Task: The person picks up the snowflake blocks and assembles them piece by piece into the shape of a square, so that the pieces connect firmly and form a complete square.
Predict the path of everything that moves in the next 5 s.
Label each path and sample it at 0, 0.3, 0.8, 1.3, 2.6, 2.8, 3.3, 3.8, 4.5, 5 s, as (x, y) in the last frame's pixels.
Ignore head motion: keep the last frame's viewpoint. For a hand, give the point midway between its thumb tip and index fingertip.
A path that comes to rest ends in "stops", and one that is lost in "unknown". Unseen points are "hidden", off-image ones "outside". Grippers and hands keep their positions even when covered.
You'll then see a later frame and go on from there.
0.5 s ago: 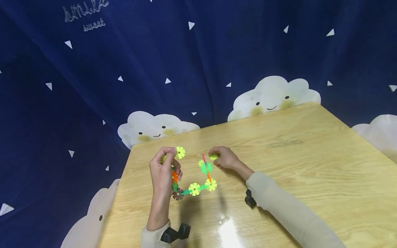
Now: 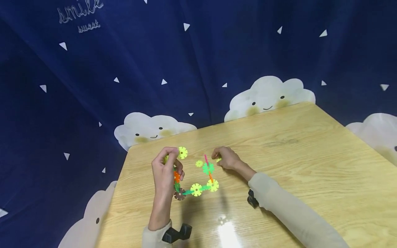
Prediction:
multicolored snowflake block assembly: (193, 174) (195, 173) (194, 174) (193, 172) (203, 170) (205, 170) (204, 169) (205, 171) (205, 174) (205, 176)
yellow snowflake block: (218, 160) (220, 160) (221, 158) (220, 156) (211, 140) (208, 140) (206, 144) (205, 146) (206, 149) (206, 150)
left hand: (181, 152) (184, 151) (182, 151) (183, 149) (193, 147) (194, 147) (195, 145) (196, 148) (198, 152) (200, 154)
right hand: (217, 162) (219, 162) (219, 162) (219, 161) (215, 138) (213, 139) (210, 143) (208, 147) (210, 151) (209, 151)

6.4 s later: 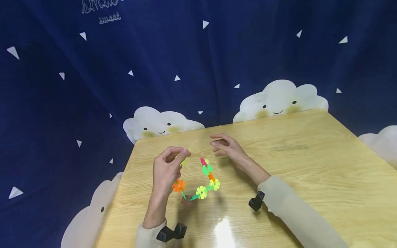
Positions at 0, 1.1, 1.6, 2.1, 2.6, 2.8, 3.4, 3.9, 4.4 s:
multicolored snowflake block assembly: (194, 178) (190, 179) (201, 178) (214, 171) (225, 170) (227, 170) (229, 172) (230, 173) (235, 175)
yellow snowflake block: (189, 151) (183, 151) (196, 149) (208, 142) (220, 141) (221, 141) hidden hidden hidden
yellow snowflake block: (207, 162) (215, 171) (223, 170) (227, 140) (232, 135) (232, 136) (232, 140) (231, 142) (230, 145)
left hand: (189, 152) (182, 152) (194, 149) (208, 144) (218, 141) (220, 142) (227, 146) (227, 147) (229, 149)
right hand: (214, 140) (217, 171) (224, 169) (228, 139) (231, 133) (233, 134) (232, 139) (232, 142) (230, 143)

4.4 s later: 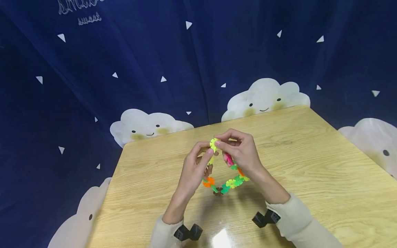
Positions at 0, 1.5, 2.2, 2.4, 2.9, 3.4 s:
multicolored snowflake block assembly: (222, 174) (220, 164) (223, 165) (223, 164) (223, 165) (225, 168)
yellow snowflake block: hidden (201, 148) (207, 154) (207, 155) (207, 155) (210, 158)
yellow snowflake block: (215, 145) (201, 139) (208, 145) (209, 146) (209, 147) (211, 150)
left hand: (216, 148) (200, 140) (207, 145) (209, 145) (209, 147) (212, 150)
right hand: (217, 142) (226, 143) (227, 147) (226, 148) (225, 149) (225, 153)

